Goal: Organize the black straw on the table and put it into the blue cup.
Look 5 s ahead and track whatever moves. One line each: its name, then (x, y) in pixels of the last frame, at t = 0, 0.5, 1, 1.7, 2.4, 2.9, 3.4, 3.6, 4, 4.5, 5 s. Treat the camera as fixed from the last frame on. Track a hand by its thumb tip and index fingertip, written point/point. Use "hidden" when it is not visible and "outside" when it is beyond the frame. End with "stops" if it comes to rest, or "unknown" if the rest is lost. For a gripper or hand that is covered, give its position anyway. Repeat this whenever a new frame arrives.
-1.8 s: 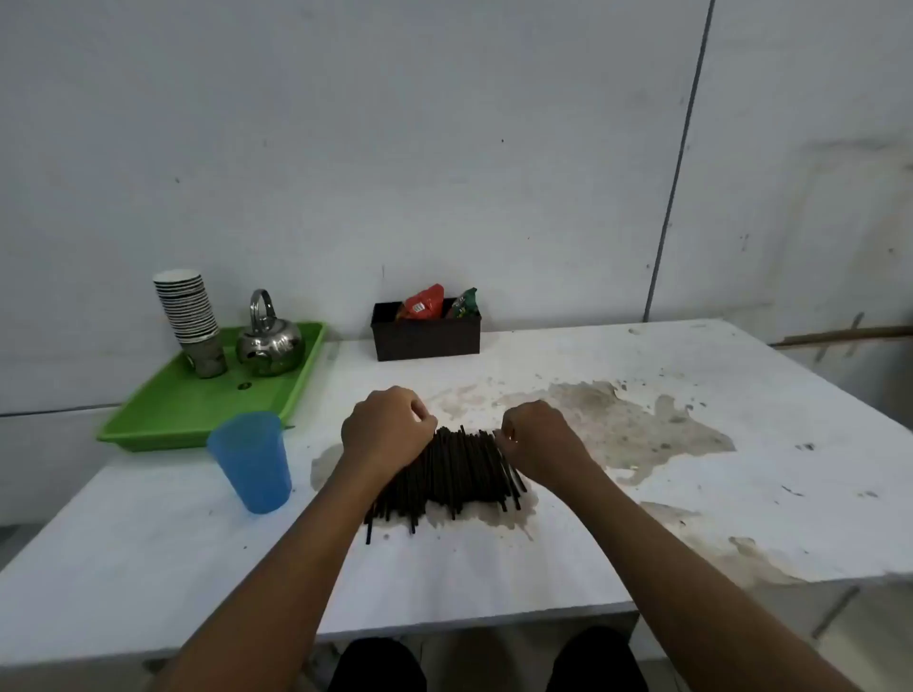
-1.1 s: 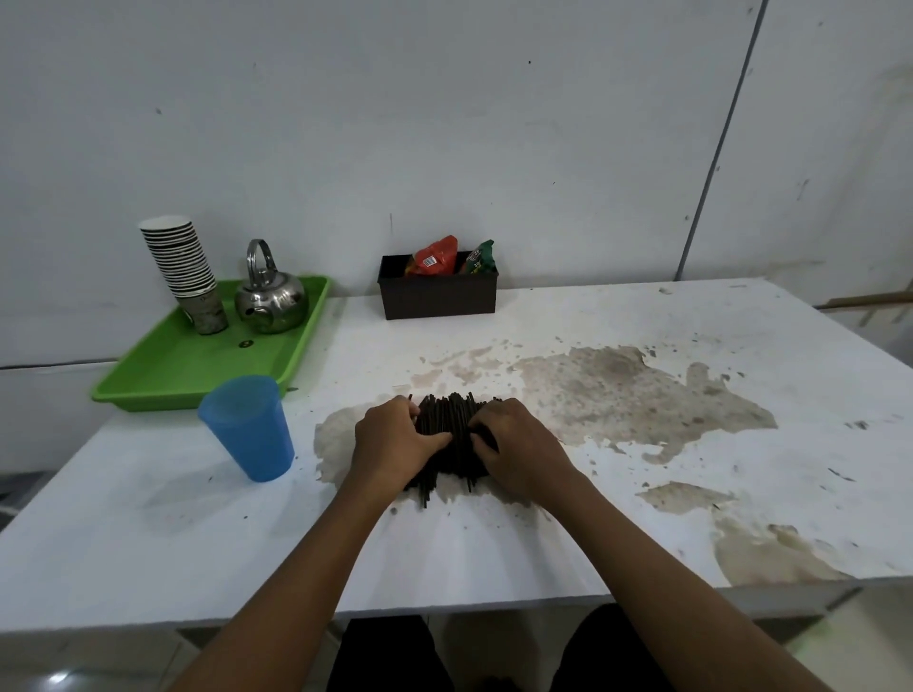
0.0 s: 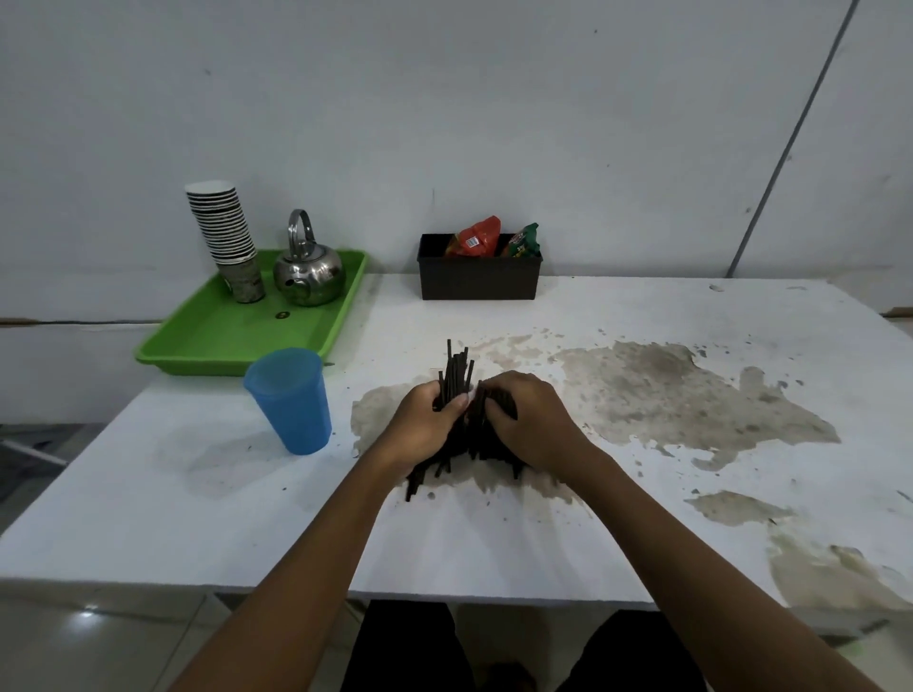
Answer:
bundle of black straws: (447, 407) (367, 362) (370, 375) (378, 383) (376, 390) (377, 386) (261, 302) (197, 295) (203, 306) (238, 344) (279, 377)
pile of black straws: (492, 432) (527, 426) stops
left hand: (465, 389)/(472, 389) (372, 350)/(385, 335) (377, 370)/(383, 347) (381, 379)/(401, 382) (385, 376)/(393, 393) (386, 371)/(396, 368) (279, 282)/(296, 299) (223, 255)/(228, 265) (200, 268)/(227, 270) (242, 307)/(271, 312) (285, 338)/(284, 320)
right hand: (490, 400)/(476, 396) (450, 388)/(425, 370) (444, 389)/(406, 360) (434, 382)/(393, 325) (426, 372)/(367, 351) (425, 379)/(386, 334) (361, 403)/(346, 373) (301, 435)/(334, 380) (281, 438)/(319, 411) stops

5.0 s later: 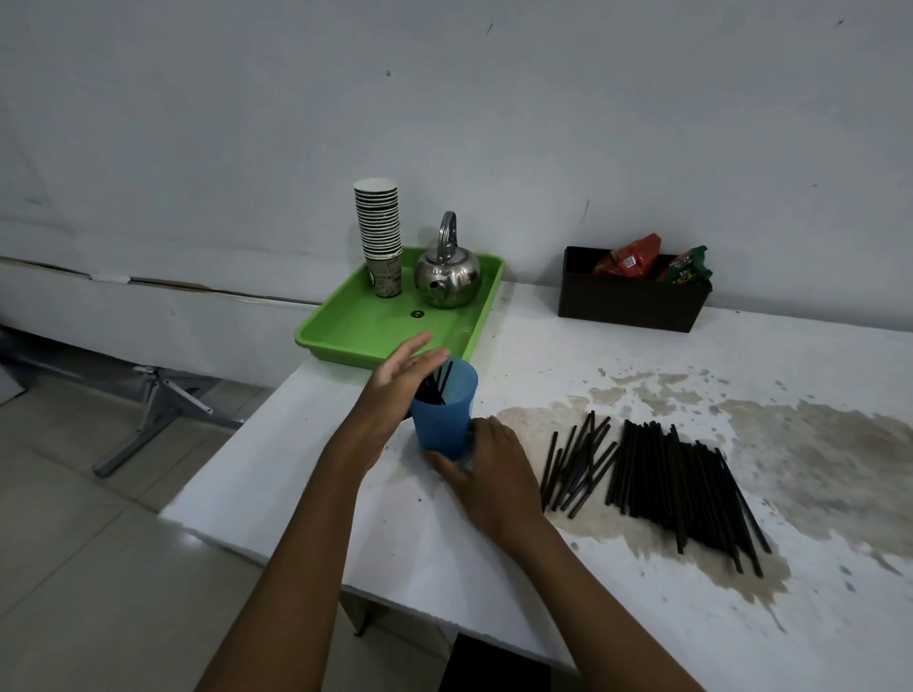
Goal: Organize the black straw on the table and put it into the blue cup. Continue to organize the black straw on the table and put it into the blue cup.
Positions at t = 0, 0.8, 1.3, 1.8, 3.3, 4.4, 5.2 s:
bundle of black straws: hidden hidden hidden (647, 479) (513, 389) (520, 410) (483, 322)
left hand: (446, 350)/(442, 329) (565, 414)/(578, 415) (675, 458)/(642, 453) (709, 474)/(646, 448) (521, 379)/(539, 377) (533, 404)/(538, 402) (481, 305)/(505, 310)
right hand: (426, 450)/(458, 432) (622, 460)/(606, 446) (739, 486)/(720, 456) (747, 492)/(724, 460) (628, 438)/(590, 397) (575, 422)/(526, 359) (507, 429)/(512, 389)

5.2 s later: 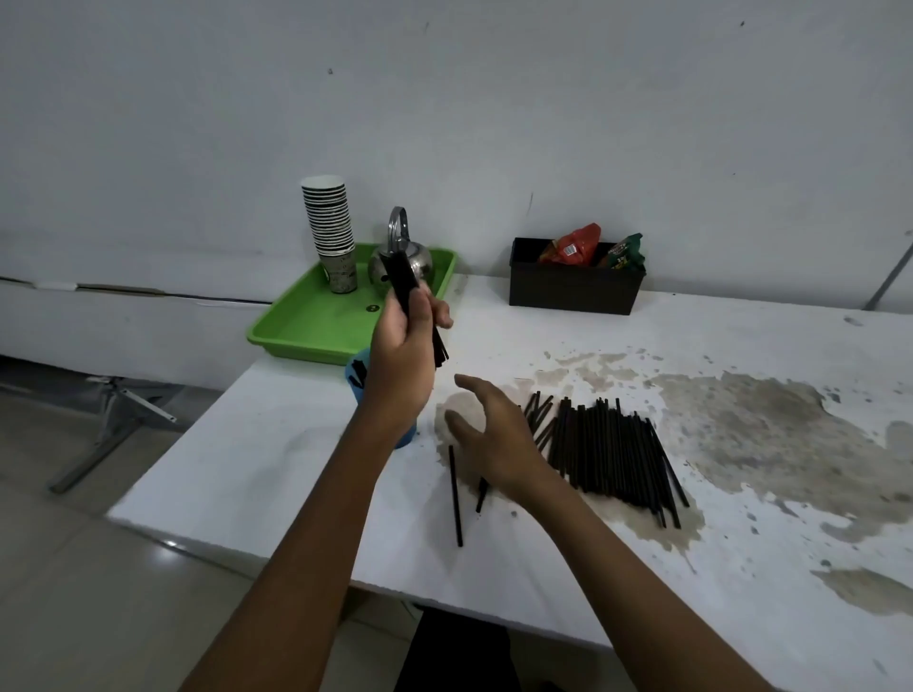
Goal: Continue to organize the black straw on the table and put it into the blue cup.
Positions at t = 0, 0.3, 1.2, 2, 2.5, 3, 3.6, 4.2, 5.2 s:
bundle of black straws: (415, 307) (354, 321) (384, 370) hidden hidden hidden hidden hidden hidden
bundle of black straws: hidden hidden hidden hidden (537, 448) (558, 437) (567, 444) (541, 408) (527, 380)
pile of black straws: (609, 452) (609, 452) (609, 452) (635, 466) (611, 449) (611, 444) (619, 446) (608, 445) (620, 456)
left hand: (414, 291)/(436, 295) (355, 296)/(370, 290) (389, 342)/(395, 336) (502, 482)/(493, 463) (545, 452)/(547, 430) (595, 424)/(546, 420) (592, 426)/(553, 425) (552, 387)/(557, 402) (527, 384)/(541, 393)
right hand: (449, 409)/(455, 372) (403, 431)/(414, 396) (432, 429)/(430, 445) (563, 435)/(558, 443) (605, 453)/(597, 445) (607, 451)/(607, 427) (610, 456)/(608, 436) (623, 445)/(608, 413) (568, 381)/(535, 317)

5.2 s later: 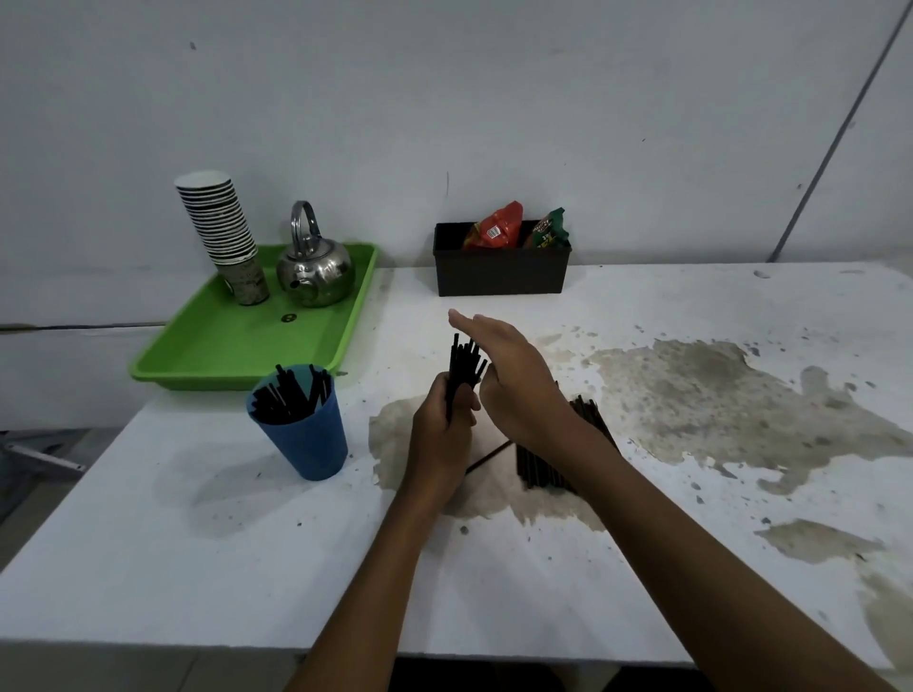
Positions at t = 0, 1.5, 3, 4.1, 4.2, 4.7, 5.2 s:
bundle of black straws: (461, 381) (445, 396) (298, 338) (293, 387) (289, 388) (299, 401) hidden
left hand: (461, 385)/(477, 392) (464, 385)/(467, 371) (309, 288)/(348, 292) (330, 356)/(280, 321) (326, 355)/(275, 321) (314, 361)/(261, 321) (374, 396)/(372, 361)
right hand: (503, 377)/(459, 313) (439, 371)/(431, 344) (390, 483)/(384, 461) (395, 481)/(386, 454) (395, 481)/(386, 452) (394, 482)/(387, 454) (446, 447)/(430, 426)

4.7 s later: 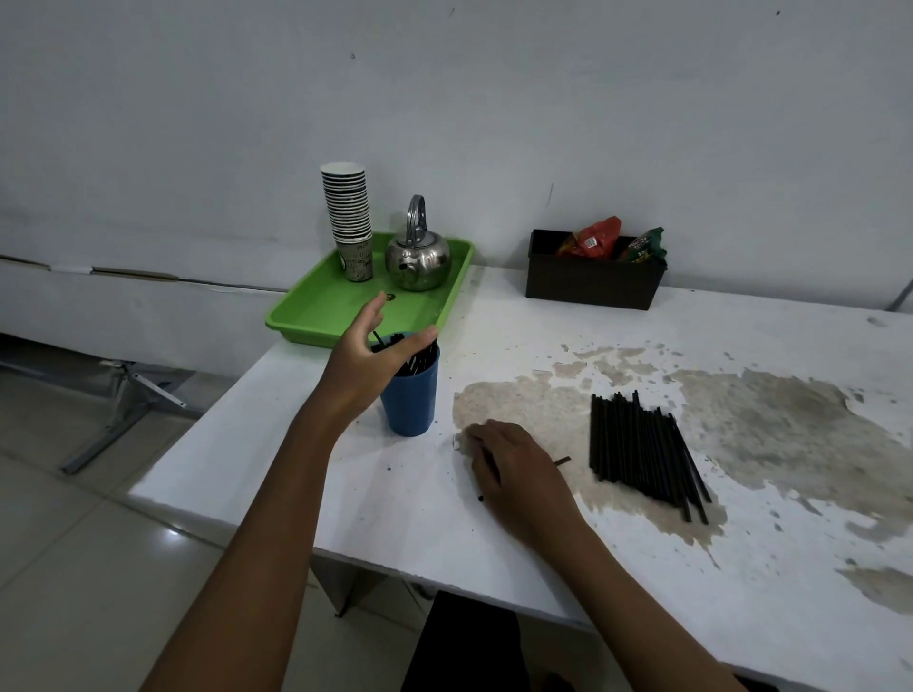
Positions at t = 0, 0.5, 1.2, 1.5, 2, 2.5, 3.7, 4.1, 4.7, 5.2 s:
bundle of black straws: hidden hidden hidden (612, 441) (623, 442) (610, 435) (545, 325) (549, 327) (545, 328) (531, 332)
pile of black straws: (643, 449) (643, 449) (639, 448) (644, 448) (660, 456) (665, 456) (640, 446) stops
left hand: (431, 327)/(387, 289) (483, 362)/(486, 332) (566, 443)/(578, 441) (616, 410)/(599, 408) (660, 432)/(612, 430) (637, 420)/(612, 416) (551, 316)/(566, 312) (557, 318)/(571, 319) (570, 313)/(572, 312) (549, 315)/(551, 324)
right hand: (477, 449)/(471, 424) (530, 426)/(517, 405) (700, 446)/(684, 427) (691, 448)/(673, 427) (708, 448)/(682, 427) (710, 452)/(684, 419) (597, 325)/(572, 272) (603, 332)/(565, 286) (590, 336)/(553, 290) (580, 347)/(540, 296)

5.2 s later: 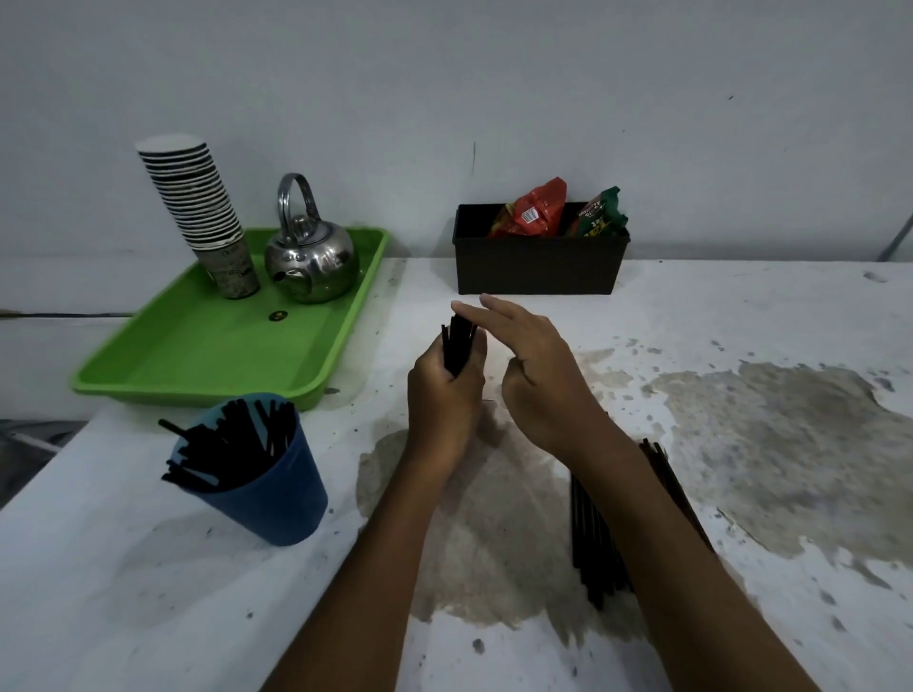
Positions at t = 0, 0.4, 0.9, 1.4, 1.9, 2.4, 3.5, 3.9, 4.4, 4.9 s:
bundle of black straws: (458, 354) (402, 345) (225, 304) (126, 365) (137, 376) (91, 397) (110, 450) (197, 408) (230, 420) (252, 426)
left hand: (480, 329)/(485, 339) (409, 308)/(441, 300) (224, 220)/(302, 219) (100, 276)/(219, 293) (103, 303)/(220, 287) outside/(147, 268) (39, 379)/(207, 371) (232, 370)/(271, 353) (188, 366)/(251, 337) (184, 363)/(107, 283)
right hand: (527, 372)/(462, 303) (503, 351)/(477, 288) (314, 506)/(337, 411) (273, 563)/(315, 455) (269, 546)/(306, 458) (273, 541)/(309, 456) (274, 540)/(311, 456) (273, 542)/(310, 456) (272, 544)/(308, 455) (305, 539)/(346, 456)

